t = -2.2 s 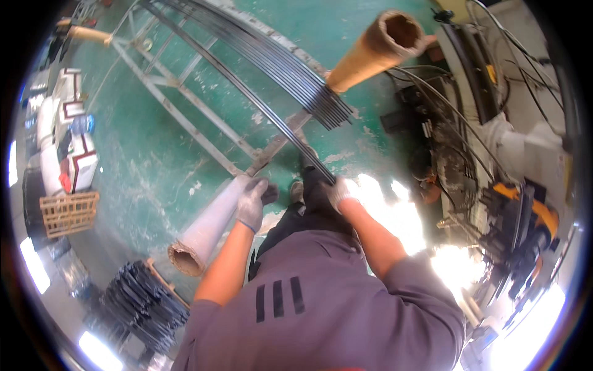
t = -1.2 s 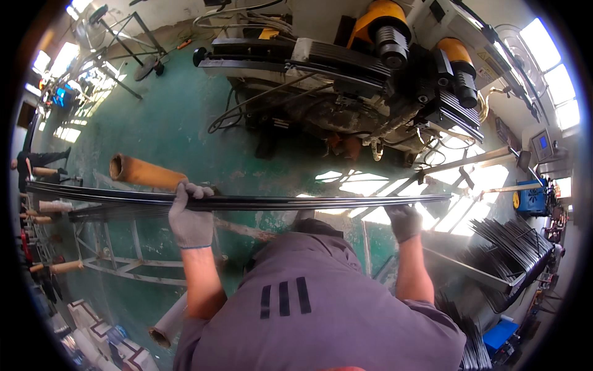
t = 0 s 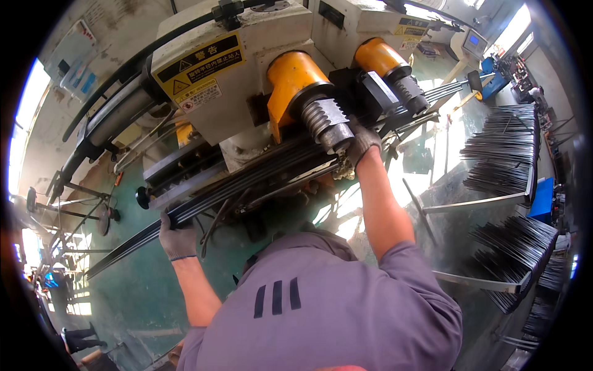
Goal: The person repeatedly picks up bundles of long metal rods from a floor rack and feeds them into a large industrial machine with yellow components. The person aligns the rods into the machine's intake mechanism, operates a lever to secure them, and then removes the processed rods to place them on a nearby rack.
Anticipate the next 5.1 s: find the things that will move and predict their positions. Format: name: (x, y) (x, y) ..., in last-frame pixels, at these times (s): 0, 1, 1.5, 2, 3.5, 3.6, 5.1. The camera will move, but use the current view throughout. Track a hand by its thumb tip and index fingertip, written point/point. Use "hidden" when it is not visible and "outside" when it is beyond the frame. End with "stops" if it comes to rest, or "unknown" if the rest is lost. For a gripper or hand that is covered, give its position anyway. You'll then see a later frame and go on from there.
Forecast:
bundle of long dark metal rods: (301, 156) (302, 155) (289, 160) (268, 164) (336, 178) (328, 187) (353, 121)
left hand: (163, 212)/(171, 201) (191, 194)/(201, 181) (204, 188)/(216, 178) (121, 247)/(125, 234) (162, 259)/(169, 247) (185, 251)/(192, 240) (178, 199)/(185, 179)
right hand: (354, 118)/(348, 117) (370, 140)/(358, 140) (352, 165)/(351, 161) (356, 215)/(358, 209) (349, 204)/(348, 204) (352, 201)/(352, 200) (394, 111)/(382, 110)

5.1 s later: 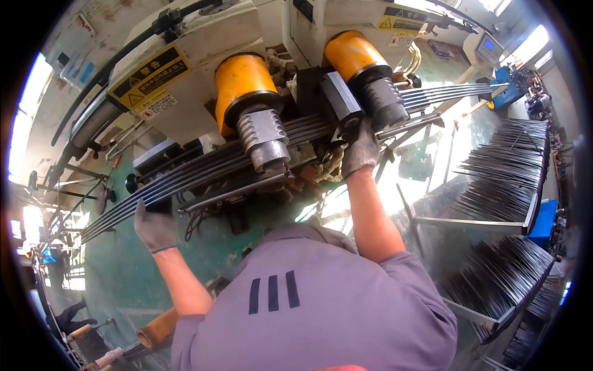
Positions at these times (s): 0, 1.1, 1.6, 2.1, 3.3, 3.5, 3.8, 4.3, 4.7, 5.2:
bundle of long dark metal rods: (310, 129) (306, 130) (309, 130) (308, 131) (309, 136) (315, 136) (319, 136) (313, 141) (355, 148) (470, 220)
left hand: (139, 201)/(146, 182) outside outside outside outside outside outside outside (54, 145)/(83, 104) (277, 341)/(283, 314)
right hand: (367, 118)/(357, 115) (364, 100)/(361, 92) (362, 101)/(359, 91) (361, 100)/(360, 93) (348, 118)/(338, 116) (350, 119)/(340, 116) (344, 120)/(334, 119) (335, 115)/(332, 107) (342, 131)/(338, 125) (464, 193)/(462, 193)

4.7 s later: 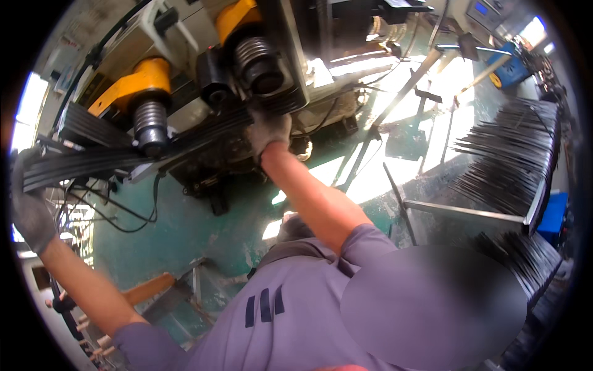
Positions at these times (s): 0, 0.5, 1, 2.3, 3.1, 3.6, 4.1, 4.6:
bundle of long dark metal rods: (227, 122) (429, 213) (526, 226) hidden hidden hidden hidden hidden
bundle of long dark metal rods: hidden hidden hidden hidden (175, 304) (178, 315) (190, 317) (198, 325)
left hand: (24, 167)/(31, 148) (106, 280)/(108, 261) (401, 227)/(402, 226) outside outside outside (203, 336)/(203, 332) (195, 323)/(196, 323)
right hand: (251, 106)/(252, 100) (432, 174)/(431, 173) (535, 206)/(537, 210) (255, 261)/(247, 250) (200, 284)/(198, 280) (214, 300)/(214, 293) (253, 298)/(259, 290) (344, 254)/(346, 254)

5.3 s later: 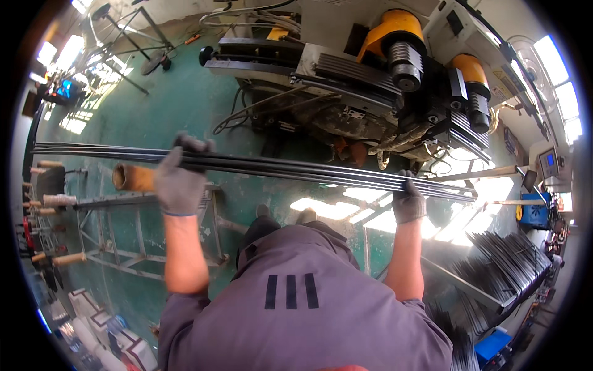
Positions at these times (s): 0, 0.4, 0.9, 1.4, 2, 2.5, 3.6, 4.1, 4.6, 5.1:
bundle of long dark metal rods: (283, 170) (320, 104) (367, 93) (375, 96) (379, 96) (366, 89) (323, 82) (364, 106) (373, 139) (380, 110)
left hand: (176, 150)/(182, 135) (188, 79)/(195, 73) (263, 51)/(273, 49) (227, 52)/(234, 47) (222, 59)/(228, 51) (232, 52)/(246, 48) (141, 68)/(154, 64) (141, 64)/(154, 62) (256, 111)/(262, 113) (269, 86)/(279, 87)
right hand: (410, 181)/(409, 173) (433, 136)/(428, 128) (410, 102)/(411, 97) (414, 96)/(413, 99) (419, 99)/(411, 98) (422, 135)/(408, 133) (375, 214)/(368, 217) (369, 200)/(365, 202) (386, 184)/(383, 189) (392, 181)/(389, 183)

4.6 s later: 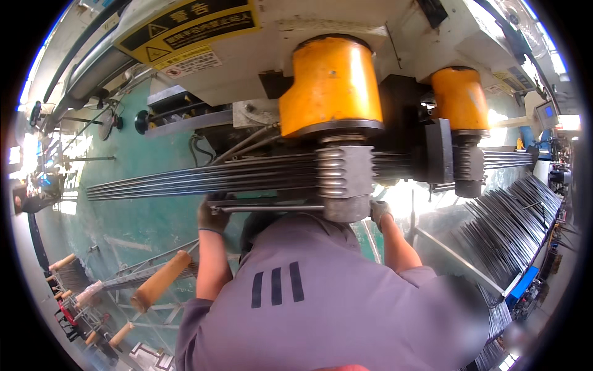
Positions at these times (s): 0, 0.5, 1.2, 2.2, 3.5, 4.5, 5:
bundle of long dark metal rods: (343, 171) (342, 146) (384, 155) (404, 183) (407, 179) (398, 181) (399, 194)
left hand: (209, 190)/(217, 188) (207, 176)/(217, 168) (162, 186)/(172, 162) unknown
right hand: (370, 199)/(369, 204) (374, 202)/(372, 203) (431, 167)/(426, 154) (435, 134)/(435, 123) (434, 136)/(442, 120) (420, 135)/(419, 127) (421, 141)/(416, 136)

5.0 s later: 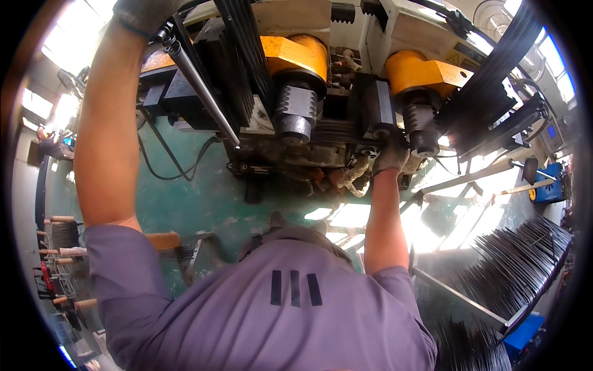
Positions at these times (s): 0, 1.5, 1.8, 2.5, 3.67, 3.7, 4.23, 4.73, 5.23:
bundle of long dark metal rods: (335, 131) (466, 328) (493, 342) (534, 290) hidden hidden hidden hidden hidden
bundle of long dark metal rods: hidden hidden hidden hidden (138, 270) (138, 270) (135, 262) (129, 282) (150, 309)
left hand: outside (303, 223)/(319, 215) (388, 272)/(392, 274) (415, 290)/(412, 286) (156, 350)/(156, 350) (156, 349)/(156, 349) (165, 358)/(166, 357) (157, 345)/(154, 343) (194, 296)/(202, 293)
right hand: (389, 132)/(383, 127) (483, 307)/(479, 306) (506, 326)/(507, 329) (529, 299)/(528, 301) (227, 266)/(220, 255) (220, 266)/(213, 255) (202, 246)/(203, 244) (209, 280)/(217, 274) (312, 298)/(314, 295)

